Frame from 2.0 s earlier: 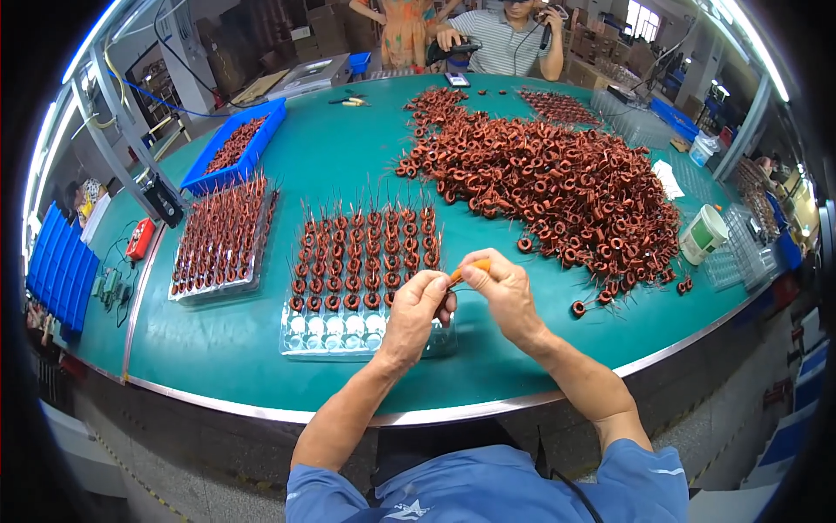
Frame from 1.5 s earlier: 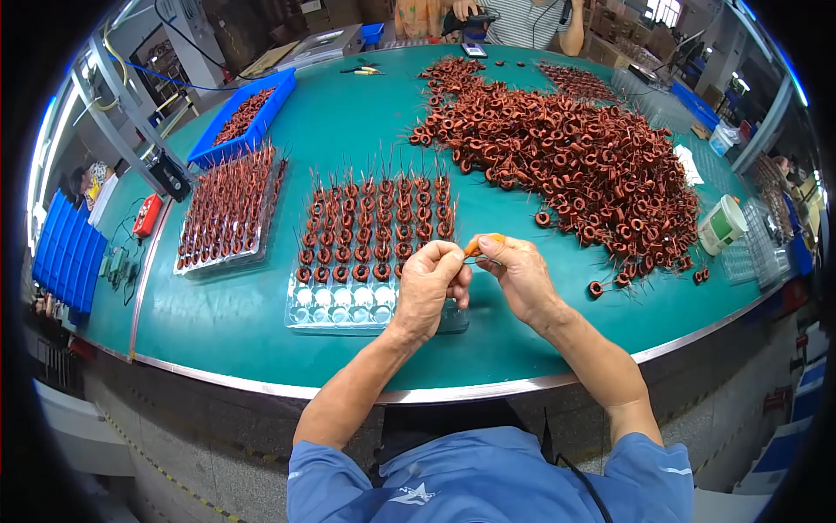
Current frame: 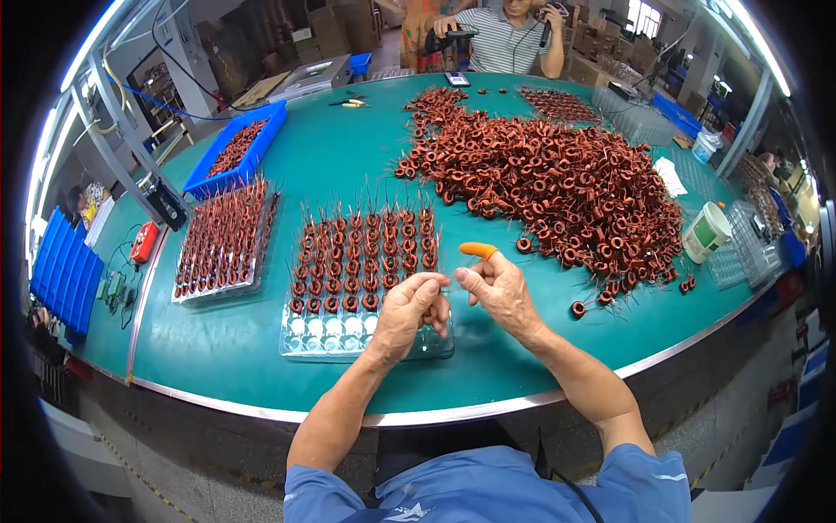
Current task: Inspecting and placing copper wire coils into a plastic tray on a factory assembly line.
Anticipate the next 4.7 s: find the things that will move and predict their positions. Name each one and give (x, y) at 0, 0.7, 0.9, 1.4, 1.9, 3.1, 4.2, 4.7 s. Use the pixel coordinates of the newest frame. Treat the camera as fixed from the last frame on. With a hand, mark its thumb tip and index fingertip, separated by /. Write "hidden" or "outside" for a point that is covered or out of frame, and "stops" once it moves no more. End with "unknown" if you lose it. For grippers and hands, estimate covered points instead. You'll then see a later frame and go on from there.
left hand: (431, 280)/(449, 287) (446, 293)/(449, 283) (442, 288)/(446, 281) (437, 288)/(433, 278) (447, 310)/(447, 287) (441, 289)/(447, 279) (450, 294)/(449, 288) (451, 296)/(451, 289)
right hand: (460, 269)/(460, 264) (467, 271)/(464, 272) (472, 266)/(462, 268) (461, 273)/(461, 285) (459, 285)/(464, 296) (462, 277)/(462, 274) (483, 254)/(481, 259) (462, 281)/(468, 273)

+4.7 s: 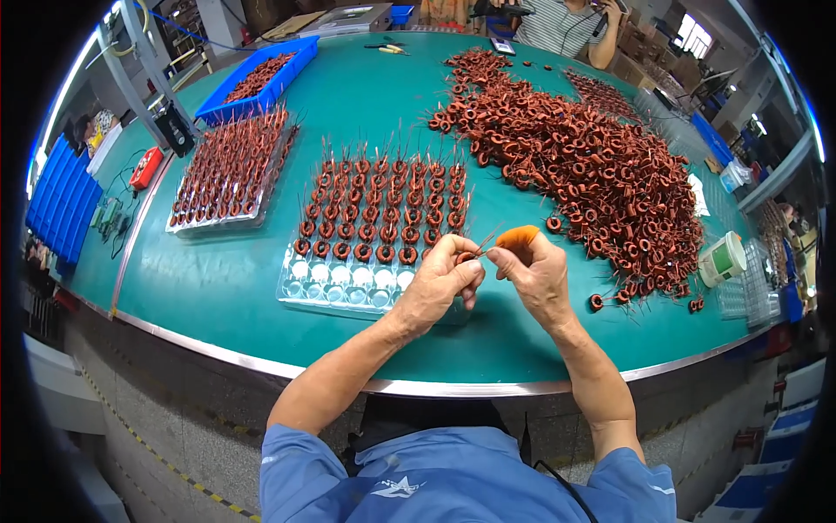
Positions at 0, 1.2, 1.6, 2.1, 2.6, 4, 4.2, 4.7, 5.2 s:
copper wire ring coil: (465, 261) (456, 278) (456, 278) (456, 278) hidden hidden hidden hidden hidden
copper wire ring coil: (596, 302) (596, 302) (596, 302) (589, 289) (537, 259) (497, 249) (490, 237) (492, 242) (486, 253)
left hand: (480, 263)/(479, 255) (520, 351)/(531, 337) (514, 347)/(528, 334) (524, 328)/(534, 313) (540, 257)/(542, 248) (504, 237)/(508, 243) (491, 226)/(502, 222) (506, 246)/(508, 231) (502, 248)/(504, 246)
right hand: (494, 249)/(500, 241) (481, 257)/(475, 237) (609, 299)/(618, 280) (598, 295)/(605, 290) (553, 241)/(543, 246) (549, 223)/(527, 232) (558, 223)/(537, 218) (530, 236)/(519, 243) (540, 230)/(524, 235)

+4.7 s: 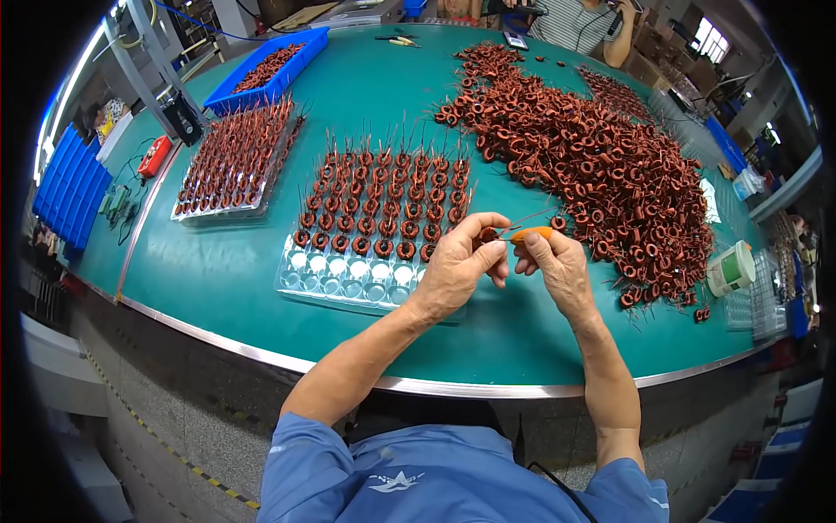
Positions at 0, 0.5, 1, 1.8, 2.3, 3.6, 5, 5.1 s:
copper wire ring coil: (487, 238) (478, 250) (492, 255) (498, 252) (493, 248) (501, 255) (499, 236) (498, 241)
left hand: (503, 243)/(506, 227) (499, 244)/(502, 243) (492, 228)/(512, 268) (506, 251)/(519, 245) (501, 259)/(498, 235) (508, 260)/(505, 244) (511, 250)/(511, 232) (513, 252)/(512, 233)
right hand: (529, 233)/(518, 239) (540, 227)/(524, 232) (550, 216)/(523, 221) (553, 216)/(528, 230) (526, 230)/(512, 249) (528, 240)/(531, 242) (535, 244)/(534, 232) (533, 244)/(533, 233)

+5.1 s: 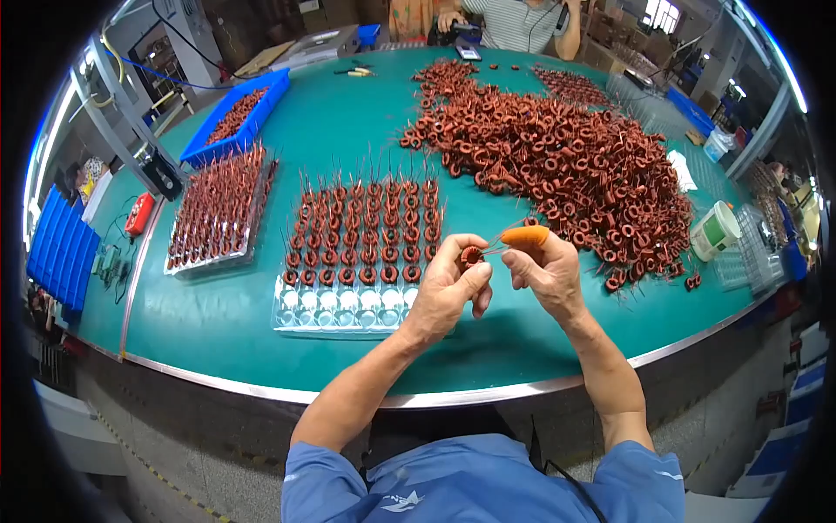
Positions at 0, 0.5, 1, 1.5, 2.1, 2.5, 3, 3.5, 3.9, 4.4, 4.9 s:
copper wire ring coil: (472, 256) (478, 268) (482, 281) (483, 275) (475, 275) (476, 274) (473, 269) (478, 274) (459, 260) (383, 301) (436, 313)
left hand: (485, 264)/(483, 247) (491, 276)/(487, 259) (491, 285)/(485, 263) (493, 281)/(490, 257) (487, 280)/(488, 244) (487, 274)/(491, 256) (480, 262)/(492, 264) (491, 276)/(488, 255) (469, 257)/(470, 248) (397, 300)/(396, 292) (451, 321)/(449, 307)
right hand: (504, 254)/(503, 244) (500, 264)/(502, 263) (505, 268)/(503, 273) (494, 266)/(496, 269) (496, 267)/(494, 269) (497, 258)/(501, 249) (504, 248)/(499, 236) (519, 233)/(506, 245) (533, 217)/(511, 230) (468, 279)/(466, 267) (457, 303)/(461, 295)

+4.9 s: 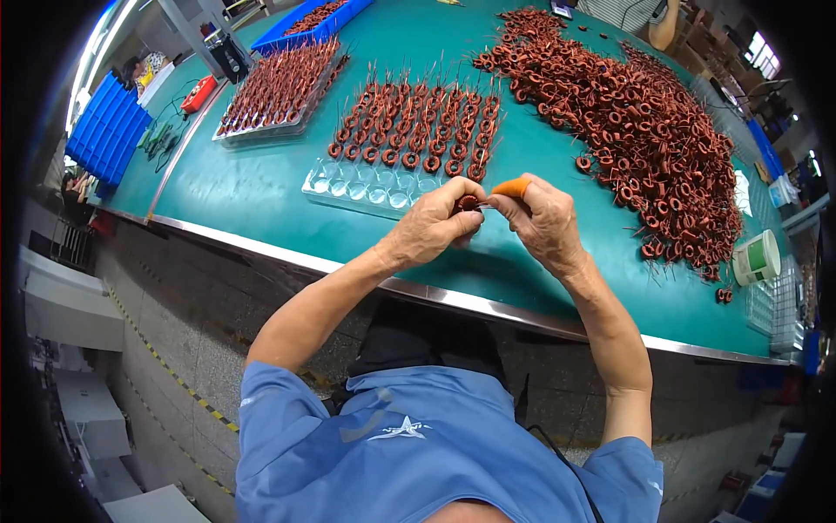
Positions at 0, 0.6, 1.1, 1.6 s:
copper wire ring coil: (468, 204) (455, 204) (409, 181) (440, 174)
left hand: (480, 217)/(482, 205) (467, 210)/(472, 194) (431, 177)/(435, 176) (454, 171)/(449, 166)
right hand: (492, 198)/(498, 191) (542, 162)/(519, 154) (554, 152)/(524, 165) (572, 150)/(550, 160)

